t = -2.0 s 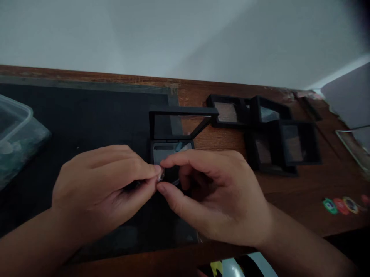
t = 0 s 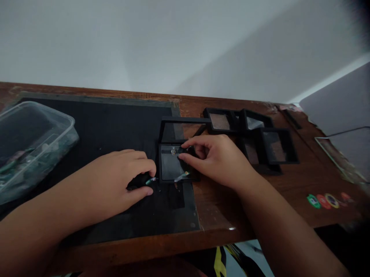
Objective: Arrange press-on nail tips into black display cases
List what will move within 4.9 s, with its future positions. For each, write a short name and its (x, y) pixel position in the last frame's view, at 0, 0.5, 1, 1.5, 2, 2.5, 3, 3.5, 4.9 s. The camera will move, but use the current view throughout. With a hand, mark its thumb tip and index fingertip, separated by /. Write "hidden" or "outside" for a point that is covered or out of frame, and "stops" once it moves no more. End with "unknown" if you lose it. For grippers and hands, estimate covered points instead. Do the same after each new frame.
small glittery nail tip: (154, 179) (154, 180) (152, 174) (154, 168) (155, 162) (157, 156) (161, 155) (166, 153) (169, 149)
left hand: (149, 186)/(152, 181) (154, 180)/(150, 186) (149, 175)/(145, 181) (151, 175)/(145, 183) (151, 171)/(145, 178) (154, 158)/(155, 154) (162, 157)/(157, 156) (167, 153)/(162, 153) (169, 150)/(166, 151)
right hand: (183, 155)/(183, 151) (180, 153)/(180, 152) (178, 148)/(185, 154) (180, 149)/(177, 147) (186, 145)/(185, 149) (188, 149)/(183, 150) (183, 152)/(176, 152) (183, 148)/(175, 147) (184, 152)/(175, 148)

